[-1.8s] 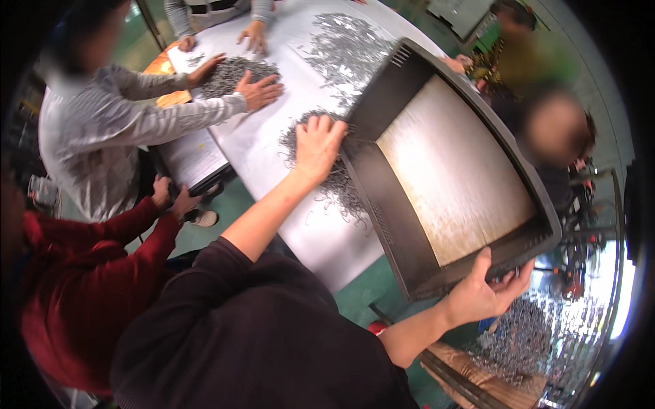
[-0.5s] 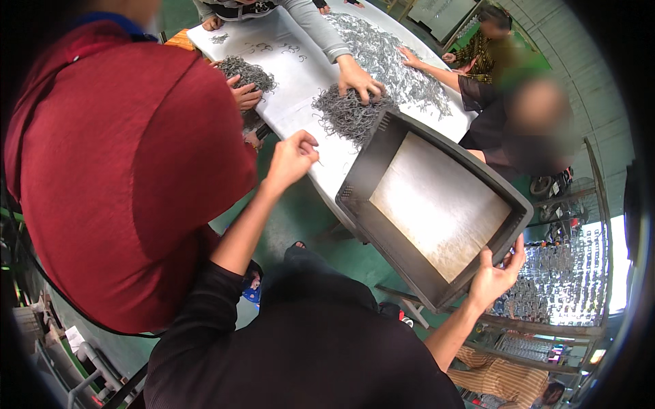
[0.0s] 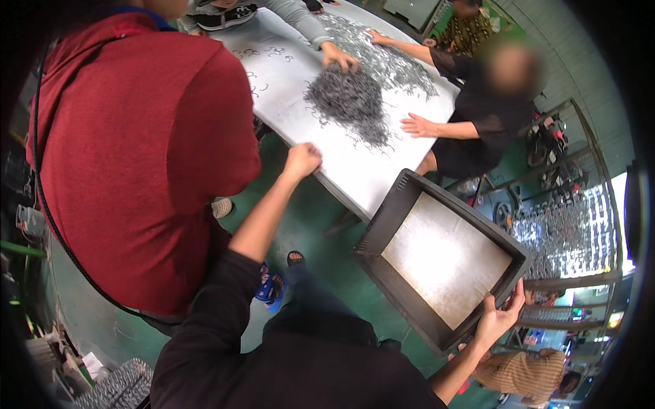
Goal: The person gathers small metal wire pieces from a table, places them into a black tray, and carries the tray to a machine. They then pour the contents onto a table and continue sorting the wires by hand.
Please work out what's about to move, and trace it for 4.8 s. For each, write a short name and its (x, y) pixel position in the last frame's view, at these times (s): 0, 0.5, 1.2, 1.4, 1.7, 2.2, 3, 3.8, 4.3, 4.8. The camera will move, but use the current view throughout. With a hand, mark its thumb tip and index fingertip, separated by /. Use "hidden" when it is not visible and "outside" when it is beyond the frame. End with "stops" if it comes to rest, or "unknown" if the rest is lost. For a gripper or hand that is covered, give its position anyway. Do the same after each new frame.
black plastic tray: (442, 261) (444, 328) outside outside outside outside outside outside outside outside
left hand: (320, 153)/(320, 148) (322, 237)/(321, 238) (298, 280)/(296, 280) (356, 298)/(355, 296) (405, 342)/(403, 340) outside outside outside outside outside
right hand: (491, 299)/(518, 278) (464, 377)/(491, 371) outside outside outside outside outside outside unknown

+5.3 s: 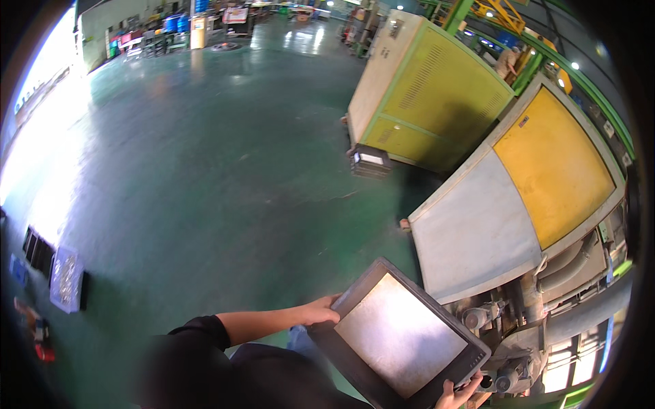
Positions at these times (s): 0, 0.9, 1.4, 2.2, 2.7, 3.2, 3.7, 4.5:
black plastic tray: (397, 337) (394, 148) (378, 155) (375, 144) hidden hidden hidden hidden
left hand: (337, 319)/(349, 296) (375, 156)/(369, 151) (337, 177)/(332, 180) (362, 199)/(358, 204) (357, 268)/(351, 273) (334, 347)/(334, 345) outside outside
right hand: (447, 379)/(474, 364) (396, 175)/(392, 180) (382, 171)/(382, 172) (370, 156)/(368, 161) (295, 206)/(289, 211) (211, 332)/(210, 336) (149, 373)/(150, 374) unknown

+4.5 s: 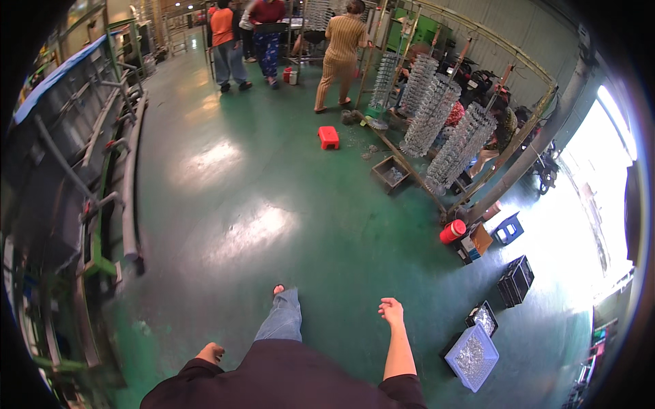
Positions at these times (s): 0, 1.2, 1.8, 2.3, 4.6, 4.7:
left hand: (223, 351)/(222, 353) (315, 80)/(320, 87) (313, 54)/(316, 57) (272, 55)/(271, 57) (253, 34)/(252, 34) (252, 35)/(251, 36)
right hand: (383, 308)/(382, 303) (338, 120)/(336, 120) (363, 137)/(363, 139) (302, 82)/(302, 84) (263, 35)/(262, 35) (262, 33)/(261, 34)

